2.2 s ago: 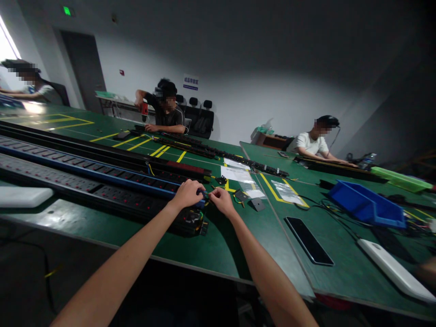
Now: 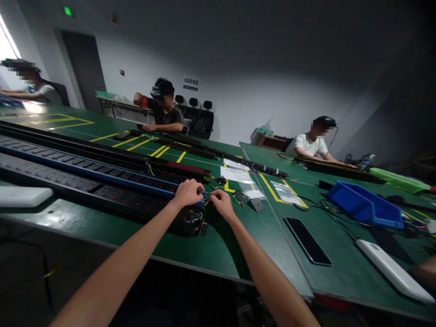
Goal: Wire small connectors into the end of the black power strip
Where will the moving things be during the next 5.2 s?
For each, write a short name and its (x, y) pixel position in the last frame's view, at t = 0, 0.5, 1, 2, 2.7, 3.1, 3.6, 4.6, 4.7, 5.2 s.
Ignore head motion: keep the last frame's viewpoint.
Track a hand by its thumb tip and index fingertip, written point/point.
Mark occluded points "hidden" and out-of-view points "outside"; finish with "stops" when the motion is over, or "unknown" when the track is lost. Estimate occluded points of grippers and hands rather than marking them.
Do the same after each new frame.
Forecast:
right hand: (212, 197)/(210, 197) (211, 197)/(210, 198) (210, 196)/(210, 198) (213, 190)/(210, 197) (211, 191)/(211, 201) (209, 195)/(210, 204) (211, 202)/(211, 207) (211, 202)/(211, 206) stops

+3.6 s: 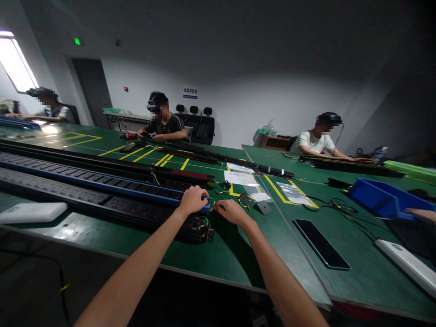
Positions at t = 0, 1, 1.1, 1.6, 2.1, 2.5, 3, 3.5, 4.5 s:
small dark grey end cap: (245, 200) (245, 200) (245, 200) (245, 200) (245, 200) (245, 200) (245, 200) (242, 199) (235, 196)
right hand: (217, 207)/(217, 212) (217, 207)/(217, 211) (217, 207)/(217, 211) (219, 207)/(217, 208) (217, 207)/(215, 206) (228, 202)/(227, 201) (226, 205)/(226, 202) (237, 197)/(240, 194) (234, 199)/(236, 193)

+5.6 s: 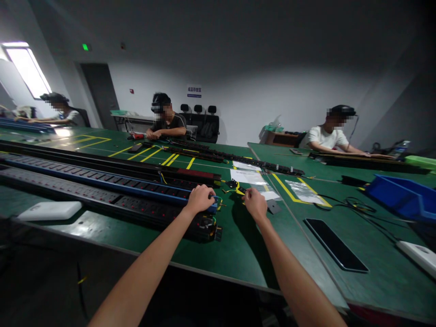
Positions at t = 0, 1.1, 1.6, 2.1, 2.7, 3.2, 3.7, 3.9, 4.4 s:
small dark grey end cap: (244, 197) (247, 186) (249, 188) (250, 188) (250, 190) (248, 191) (242, 198) (240, 199) (234, 200)
short yellow-green wire: (240, 193) (246, 199) (246, 200) (247, 199) (248, 198) (248, 200) (243, 206) (241, 206) hidden
right hand: (247, 192)/(245, 191) (244, 190)/(249, 189) (246, 189)/(250, 190) (248, 190)/(250, 190) (253, 188)/(247, 188) (250, 183)/(245, 188) (239, 187)/(239, 193) (236, 189)/(236, 196) (233, 191)/(232, 200)

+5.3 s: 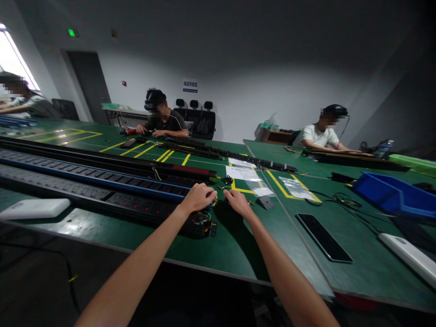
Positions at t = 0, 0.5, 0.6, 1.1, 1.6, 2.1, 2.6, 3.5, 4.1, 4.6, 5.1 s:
small dark grey end cap: (225, 199) (222, 199) (221, 199) (220, 199) (221, 197) (221, 198) (220, 198) (219, 200) (217, 201) stops

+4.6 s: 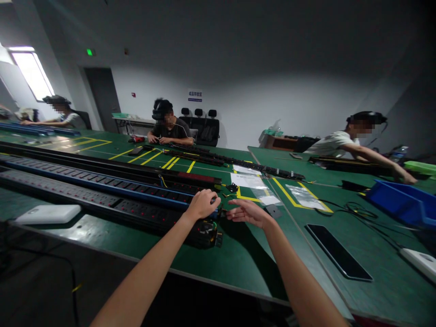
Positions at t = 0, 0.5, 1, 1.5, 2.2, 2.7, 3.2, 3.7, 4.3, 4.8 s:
short yellow-green wire: hidden hidden (239, 204) (235, 205) (248, 207) (247, 208) (246, 207) (243, 204) (242, 203) (247, 214)
left hand: (219, 199)/(217, 202) (220, 200)/(215, 206) (219, 199)/(214, 206) (210, 193)/(209, 197) (212, 196)/(210, 201) stops

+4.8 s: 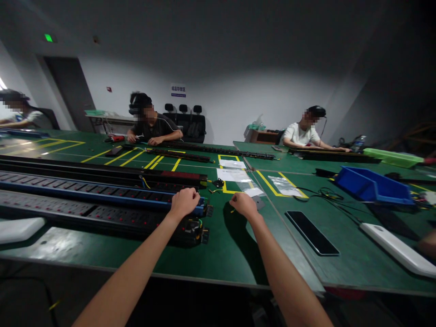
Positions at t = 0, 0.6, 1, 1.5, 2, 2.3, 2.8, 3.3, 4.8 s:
short yellow-green wire: (232, 209) (230, 203) (233, 205) (232, 207) (231, 208) (230, 208) (229, 210) (225, 206) (223, 200)

